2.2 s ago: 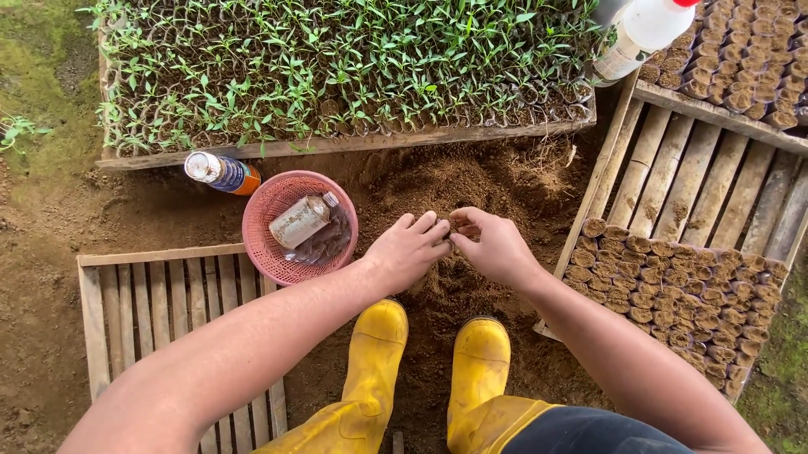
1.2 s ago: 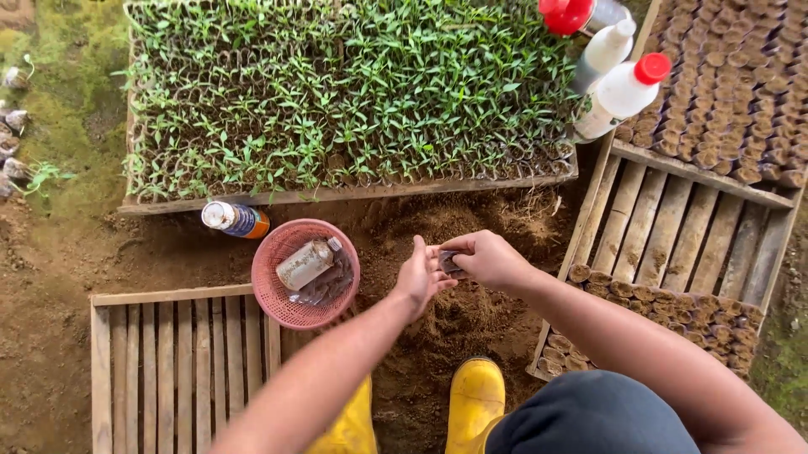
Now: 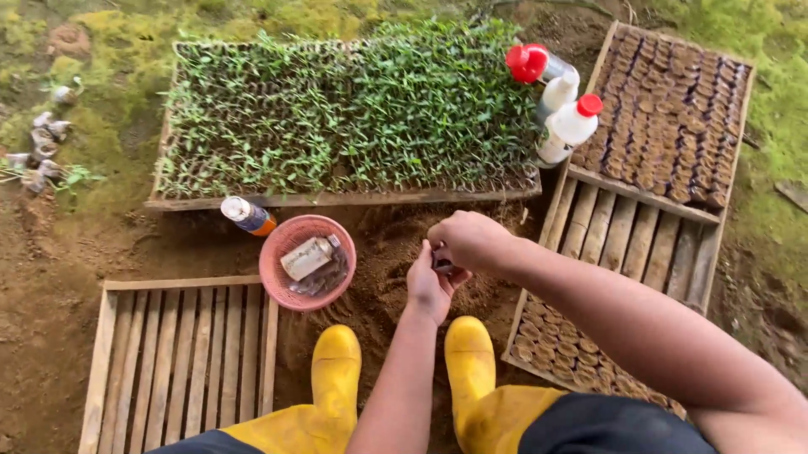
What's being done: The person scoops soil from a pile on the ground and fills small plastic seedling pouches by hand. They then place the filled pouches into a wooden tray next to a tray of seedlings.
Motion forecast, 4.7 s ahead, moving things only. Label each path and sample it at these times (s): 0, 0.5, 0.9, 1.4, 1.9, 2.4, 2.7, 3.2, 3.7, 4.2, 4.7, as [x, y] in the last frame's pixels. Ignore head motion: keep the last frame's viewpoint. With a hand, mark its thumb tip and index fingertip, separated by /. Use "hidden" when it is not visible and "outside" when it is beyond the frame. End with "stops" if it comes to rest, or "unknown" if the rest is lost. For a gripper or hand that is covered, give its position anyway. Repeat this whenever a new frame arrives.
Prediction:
left hand: [423, 239]/[447, 252] [413, 236]/[450, 253] [409, 237]/[449, 248] [418, 240]/[451, 248] [417, 242]/[455, 250] [417, 243]/[456, 253] [412, 245]/[453, 251] [405, 252]/[446, 242] [416, 246]/[446, 247] [406, 248]/[447, 244] [426, 248]/[447, 250]
right hand: [440, 256]/[434, 253] [439, 254]/[445, 245] [442, 241]/[451, 237] [440, 257]/[449, 247] [447, 264]/[454, 248] [450, 258]/[454, 245] [448, 255]/[455, 243] [439, 248]/[445, 224] [446, 248]/[452, 243] [438, 257]/[447, 240] [444, 254]/[449, 248]

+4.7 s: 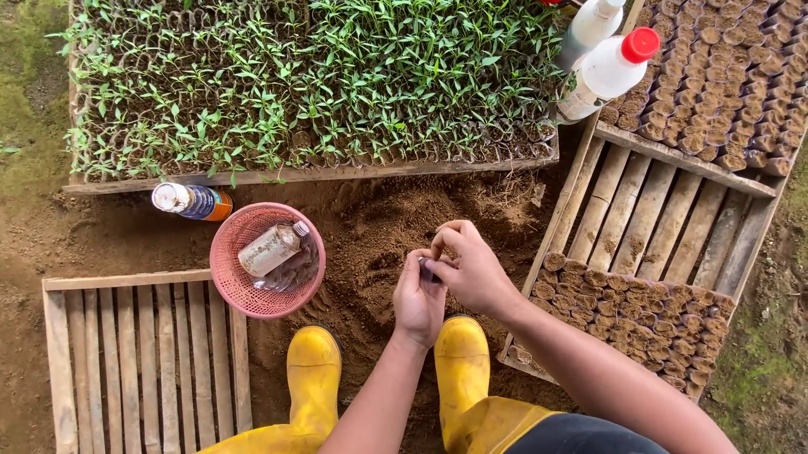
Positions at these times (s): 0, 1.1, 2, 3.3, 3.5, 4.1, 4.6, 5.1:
small dark plastic seedling pouch: [428, 270] [428, 270] [441, 276] [435, 279] [437, 277] [411, 285] [383, 319] [404, 331]
left hand: [407, 254]/[433, 256] [405, 248]/[432, 253] [402, 249]/[451, 260] [459, 288]/[456, 272] [461, 284]/[461, 272] [426, 282]/[430, 283] [400, 310]/[408, 312] [426, 336]/[431, 323]
right hand: [428, 266]/[435, 259] [426, 271]/[432, 257] [440, 285]/[441, 257] [431, 278]/[443, 268] [433, 279]/[440, 268] [412, 291]/[417, 275] [388, 322]/[396, 308] [415, 325]/[414, 312]

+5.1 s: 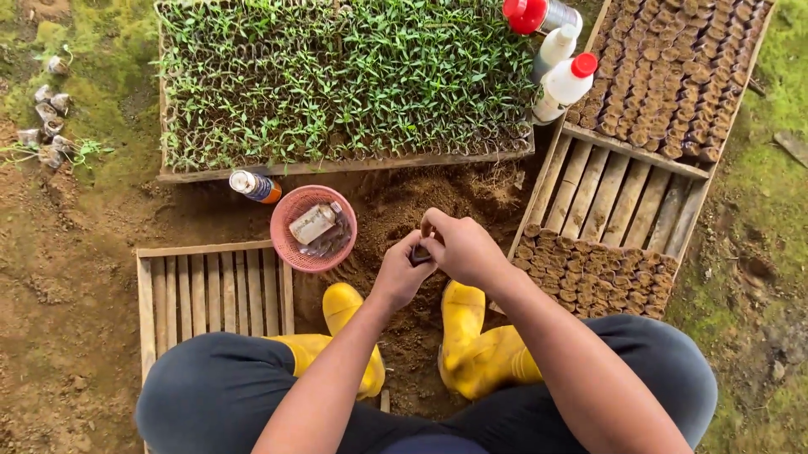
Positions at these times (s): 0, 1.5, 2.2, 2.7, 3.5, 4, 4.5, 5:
small dark plastic seedling pouch: [420, 252] [415, 243] [404, 228] [413, 228] [411, 242] [417, 233] [421, 243] [421, 245]
left hand: [434, 259]/[438, 250] [433, 244]/[433, 230] [425, 226]/[422, 211] [434, 233]/[428, 210] [433, 251]/[423, 224] [433, 252]/[421, 212] [439, 257]/[436, 217] [439, 256]/[436, 221]
right hand: [428, 244]/[427, 237] [445, 220]/[447, 222] [418, 243]/[411, 232] [428, 251]/[427, 250] [448, 237]/[440, 227] [434, 232]/[426, 226] [432, 237]/[420, 232] [432, 238]/[419, 236]

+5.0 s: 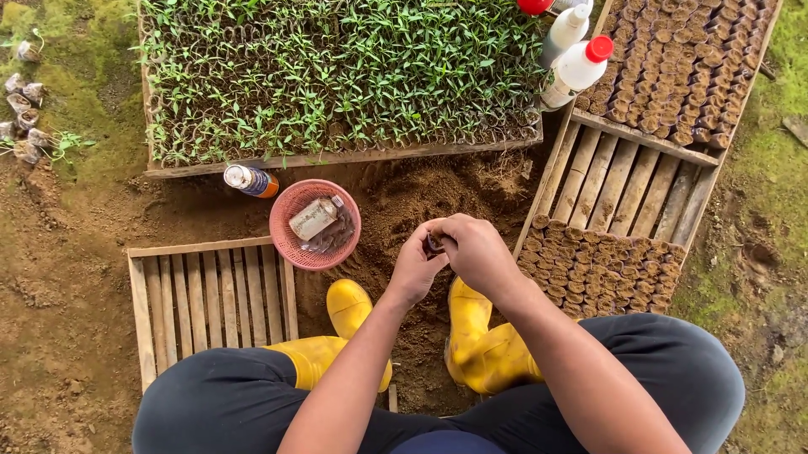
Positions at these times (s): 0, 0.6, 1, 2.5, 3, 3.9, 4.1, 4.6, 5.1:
left hand: [451, 256]/[448, 219] [450, 251]/[447, 219] [447, 250]/[444, 216] [454, 245]/[452, 217] [451, 245]/[451, 219] [451, 251]/[452, 226] [450, 253]/[453, 231] [458, 260]/[463, 236] [464, 264]/[452, 245]
right hand: [446, 238]/[432, 236] [448, 236]/[428, 237] [441, 231]/[425, 232] [437, 235]/[445, 229] [439, 234]/[445, 229] [437, 239]/[439, 235] [440, 237]/[443, 236] [440, 249]/[446, 236] [438, 251]/[444, 249]

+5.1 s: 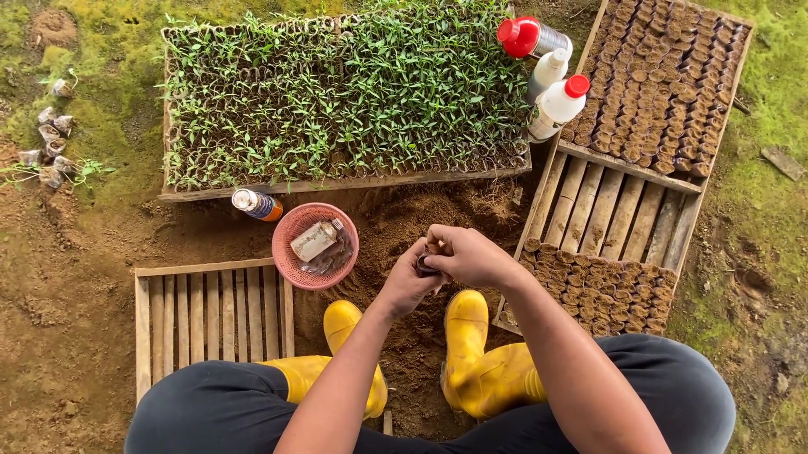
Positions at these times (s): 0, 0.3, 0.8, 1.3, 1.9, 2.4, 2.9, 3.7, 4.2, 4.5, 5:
small dark plastic seedling pouch: [427, 262] [430, 261] [428, 250] [430, 249] [426, 252] [429, 254] [426, 255] [424, 264] [425, 269] [412, 263] [409, 248]
left hand: [453, 276]/[442, 258] [448, 271]/[452, 258] [457, 266]/[440, 233] [455, 265]/[437, 229] [451, 263]/[436, 231] [458, 269]/[440, 234] [451, 265]/[431, 235] [448, 273]/[448, 251] [447, 281]/[448, 260] [432, 261]/[428, 248] [429, 259]/[417, 227]
right hand: [428, 263]/[433, 261] [424, 268]/[436, 258] [423, 251]/[438, 239] [425, 249]/[430, 227] [427, 256]/[418, 223] [425, 247]/[419, 223] [423, 255]/[420, 223] [422, 266]/[419, 241] [420, 274]/[416, 247] [431, 242]/[429, 229] [421, 263]/[414, 262]

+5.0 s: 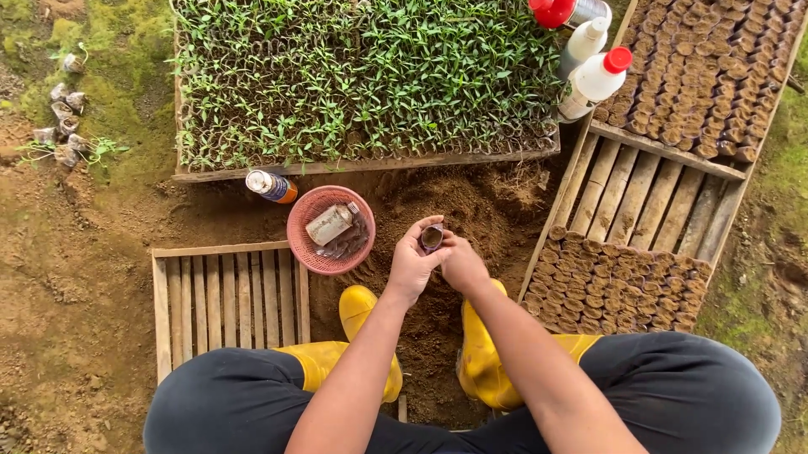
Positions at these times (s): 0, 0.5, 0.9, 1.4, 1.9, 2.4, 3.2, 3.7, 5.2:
small dark plastic seedling pouch: [431, 238] [436, 233] [438, 234] [448, 243] [448, 243] [450, 245] [452, 245] [448, 249] [456, 253]
left hand: [452, 250]/[440, 216] [431, 246]/[439, 213] [413, 223]/[441, 214] [411, 223]/[453, 219] [413, 221]/[453, 220] [417, 220]/[454, 220] [419, 218]/[457, 221] [417, 222]/[455, 225] [417, 224]/[462, 225]
right hand: [442, 252]/[434, 251] [445, 255]/[443, 251] [465, 246]/[462, 244] [459, 242]/[449, 246] [461, 238]/[449, 243] [463, 234]/[456, 238] [459, 236]/[464, 244] [457, 241]/[449, 248] [453, 244]/[450, 227]

